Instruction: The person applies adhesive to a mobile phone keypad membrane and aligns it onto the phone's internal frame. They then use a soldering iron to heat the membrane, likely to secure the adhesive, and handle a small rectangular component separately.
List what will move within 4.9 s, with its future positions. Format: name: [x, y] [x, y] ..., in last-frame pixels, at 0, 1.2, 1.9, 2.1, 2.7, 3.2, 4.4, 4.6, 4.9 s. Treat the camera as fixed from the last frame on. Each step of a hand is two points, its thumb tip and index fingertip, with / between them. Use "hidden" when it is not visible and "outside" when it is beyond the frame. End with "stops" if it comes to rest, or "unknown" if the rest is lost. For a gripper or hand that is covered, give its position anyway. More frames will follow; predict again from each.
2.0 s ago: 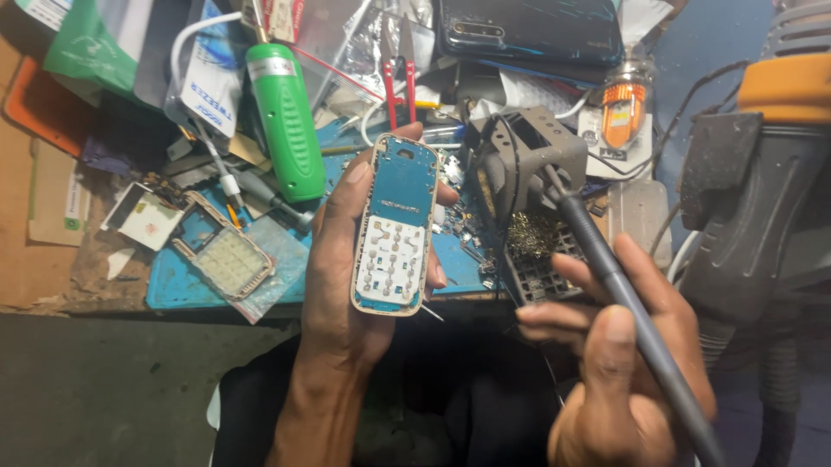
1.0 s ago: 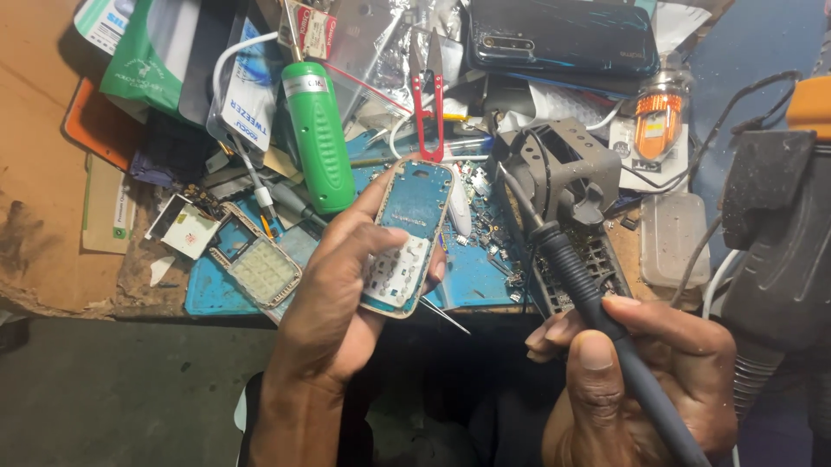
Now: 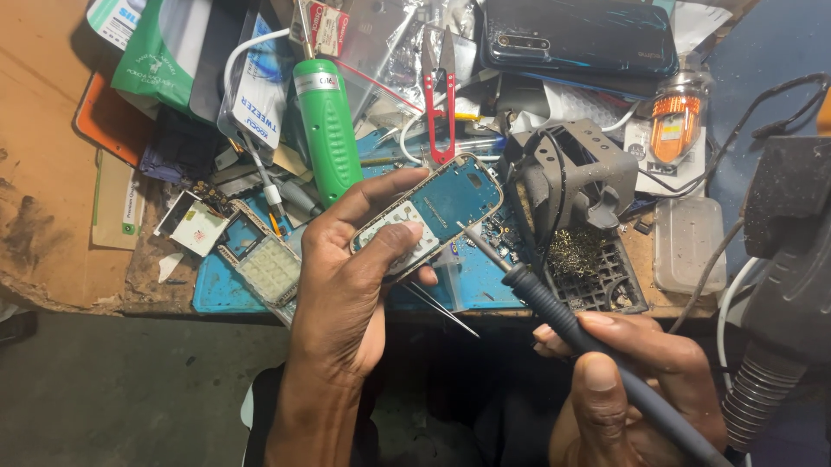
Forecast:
grey soldering iron: [571, 331] [529, 302] stops
left hand: [421, 226]/[425, 180] [410, 202]/[443, 178] [408, 202]/[441, 178] [409, 202]/[442, 178] [405, 201]/[438, 176] [404, 201]/[437, 176] [398, 198]/[431, 173] stops
right hand: [597, 351]/[603, 319] [527, 322]/[545, 302] [529, 322]/[545, 302] [529, 324]/[544, 304] [532, 323]/[549, 303] [529, 322]/[547, 305] [535, 321]/[552, 307] stops

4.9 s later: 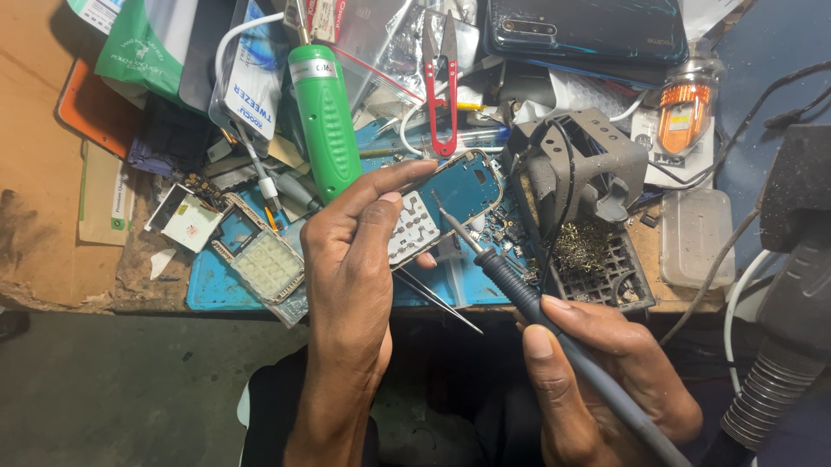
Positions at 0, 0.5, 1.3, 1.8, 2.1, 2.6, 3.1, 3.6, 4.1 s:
blue phone circuit board with white keypad membrane: [428, 210] [424, 208] [421, 206] [420, 206] [420, 206] [420, 206] [422, 207] [427, 208] [408, 200]
grey soldering iron: [534, 310] [532, 312] [536, 312] [533, 314] [540, 311] [540, 312] [547, 310] [531, 314] [682, 334]
left hand: [393, 194]/[428, 168] [388, 194]/[424, 166] [382, 189]/[418, 162] [382, 191]/[419, 164] [382, 190]/[421, 163] [384, 190]/[423, 164] [384, 192]/[422, 165] [389, 191]/[425, 164] [364, 187]/[399, 157]
right hand: [542, 325]/[558, 313] [541, 330]/[557, 313] [543, 331]/[559, 313] [544, 332]/[559, 315] [546, 330]/[563, 316] [547, 329]/[564, 314] [551, 330]/[569, 315] [540, 329]/[557, 315] [662, 358]/[672, 316]

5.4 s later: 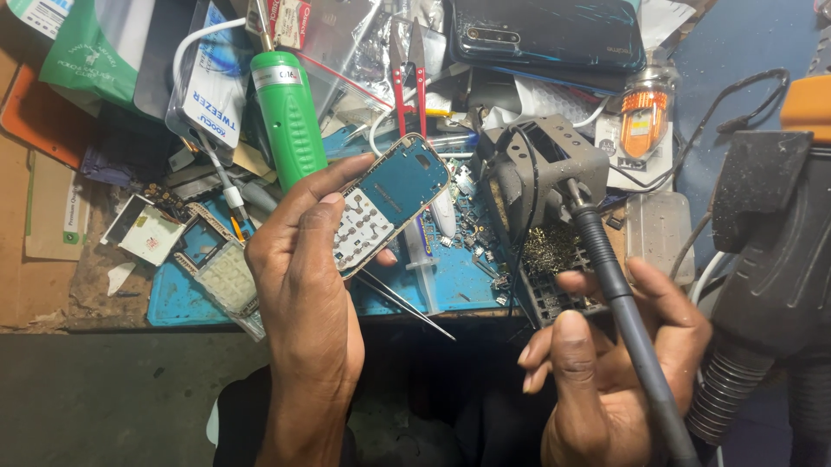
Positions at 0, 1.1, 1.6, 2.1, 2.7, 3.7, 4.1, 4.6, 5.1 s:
blue phone circuit board with white keypad membrane: [383, 205] [261, 173] [301, 304] [323, 359] [348, 324] [358, 287] [362, 275] stops
metal tweezers: [395, 296] [395, 296] [395, 296] [390, 299] [409, 262] [404, 237] stops
left hand: [329, 194]/[367, 164] [208, 202]/[209, 138] [222, 333]/[264, 273] [256, 386]/[289, 332] [301, 346]/[315, 298] [354, 330]/[297, 275] [333, 337]/[302, 292] [177, 283]/[111, 270] [177, 245]/[88, 219]
right hand: [570, 316]/[636, 271] [470, 357]/[475, 353] [427, 357]/[425, 338] [436, 339]/[449, 316] [436, 314]/[452, 328] [425, 313]/[451, 289] [409, 336]/[431, 323] [407, 346]/[414, 332] [409, 346]/[411, 329]

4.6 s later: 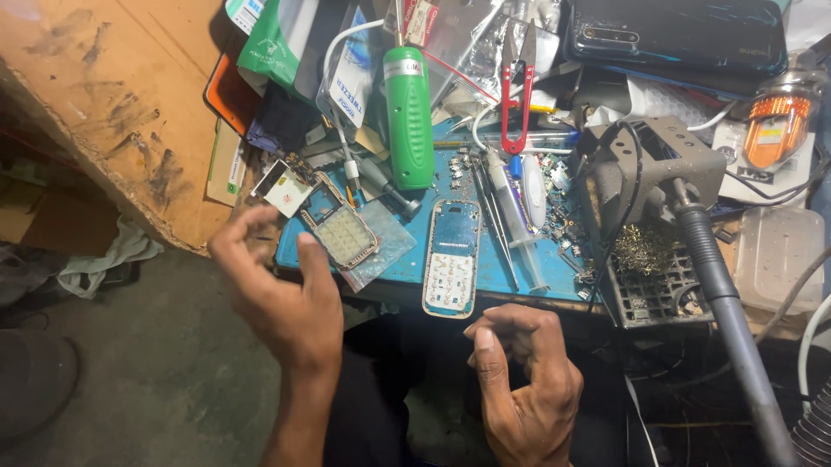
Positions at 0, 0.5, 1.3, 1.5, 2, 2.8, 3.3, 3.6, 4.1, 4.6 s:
small LCD screen with white back: [287, 193] [284, 196] [281, 198] [282, 198] [288, 228] [489, 318] [476, 322] [473, 337] [467, 345] [490, 341]
left hand: [305, 239]/[266, 220] [307, 211]/[255, 180] [303, 206]/[237, 184] [307, 209]/[235, 183] [306, 215]/[285, 215] [464, 310]/[450, 280] [479, 318]/[472, 274] [473, 330]/[474, 303] [477, 348]/[475, 318] [505, 370]/[494, 311]
right hand: [484, 330]/[492, 319] [485, 333]/[489, 318] [496, 332]/[494, 319] [496, 332]/[494, 320] [502, 331]/[497, 319] [512, 349]/[520, 291] [498, 349]/[512, 297] [503, 344]/[515, 308] [503, 342]/[507, 327] [527, 335]/[531, 319]

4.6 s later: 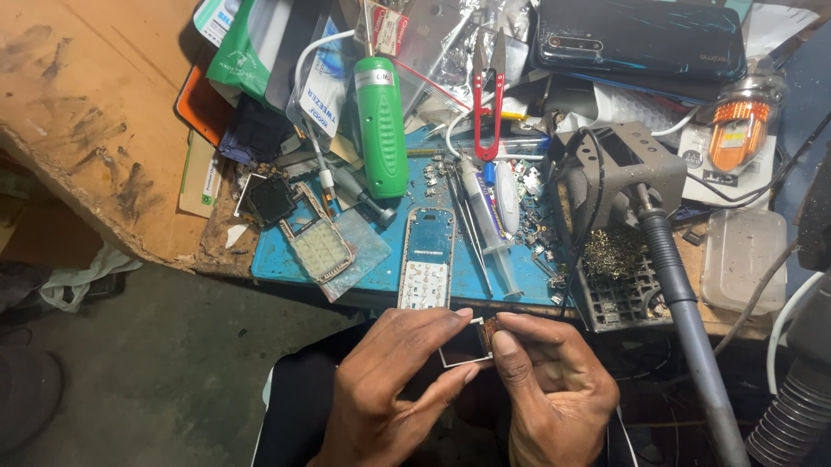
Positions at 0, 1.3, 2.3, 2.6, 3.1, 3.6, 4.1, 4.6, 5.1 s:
small LCD screen with white back: [465, 342] [338, 240] stops
syringe with purple label: [483, 218] [483, 218] [491, 219] [486, 252] [516, 313] [467, 345] [466, 348] [498, 325] [426, 343]
left hand: [477, 370]/[464, 312] [395, 275]/[385, 242] [493, 253]/[503, 242] [463, 302]/[481, 277] [505, 377]/[493, 336] [424, 279]/[431, 264] [419, 286]/[424, 261] [379, 295]/[381, 271] [398, 305]/[385, 278]
right hand: [502, 336]/[506, 320] [509, 358]/[497, 339] [537, 363]/[525, 347] [555, 359]/[551, 322] [538, 367]/[533, 292] [476, 382]/[478, 317] [469, 383]/[478, 324] [502, 367]/[525, 319] [483, 450]/[445, 360]

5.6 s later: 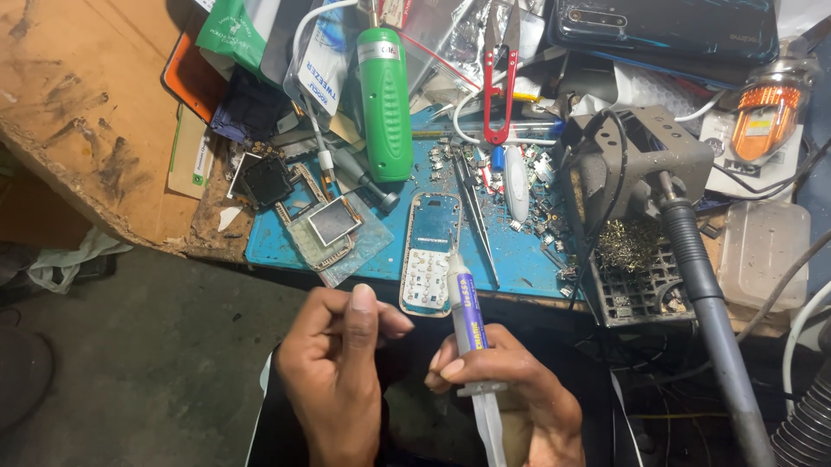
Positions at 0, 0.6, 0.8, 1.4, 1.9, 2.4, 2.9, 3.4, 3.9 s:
blue phone circuit board with white keypad membrane: [430, 253] [430, 253] [430, 253] [430, 253] [430, 253] [430, 253] [430, 253] [425, 270] [395, 272]
syringe with purple label: [471, 331] [469, 332] [469, 332] [465, 325] [465, 324] [463, 322] [461, 322] [479, 324] [505, 310]
left hand: [367, 293]/[382, 309] [408, 300]/[404, 267] [411, 300]/[409, 266] [421, 305]/[408, 265] [422, 307]/[408, 263] [422, 306]/[409, 263] [422, 307]/[409, 267] [414, 305]/[407, 267] [424, 318]/[370, 265]
right hand: [531, 451]/[454, 375] outside/[454, 365] [526, 465]/[454, 365] [527, 456]/[460, 360] [529, 454]/[463, 352] [519, 441]/[465, 348] [516, 445]/[465, 352] [583, 452]/[493, 346] [589, 454]/[522, 337]

